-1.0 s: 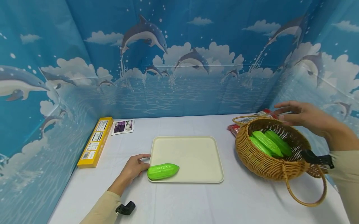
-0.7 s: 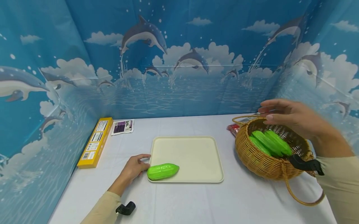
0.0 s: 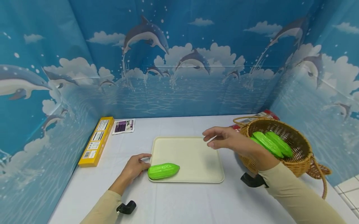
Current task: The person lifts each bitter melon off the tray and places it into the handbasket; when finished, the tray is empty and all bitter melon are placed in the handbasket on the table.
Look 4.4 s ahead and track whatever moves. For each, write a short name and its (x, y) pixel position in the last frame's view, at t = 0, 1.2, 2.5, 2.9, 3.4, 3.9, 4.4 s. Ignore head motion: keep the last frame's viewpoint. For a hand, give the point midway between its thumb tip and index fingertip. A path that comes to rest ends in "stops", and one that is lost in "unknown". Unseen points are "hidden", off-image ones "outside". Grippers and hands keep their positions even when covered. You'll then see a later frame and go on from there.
green bitter melon: (163, 171) (163, 171) (169, 168) (177, 165) (187, 165) (189, 164) (196, 160)
right hand: (212, 140) (168, 171) (175, 168) (183, 165) (193, 164) (195, 164) (201, 160)

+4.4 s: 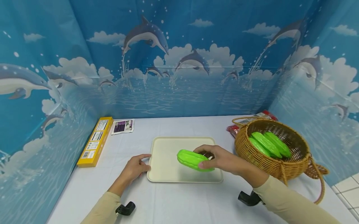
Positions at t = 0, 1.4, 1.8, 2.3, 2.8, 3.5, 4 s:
green bitter melon: (195, 161) (230, 143) (246, 134) (266, 126) (279, 124) (277, 130) (275, 134)
right hand: (200, 160) (235, 139) (251, 130) (271, 123) (284, 120) (281, 126) (277, 127)

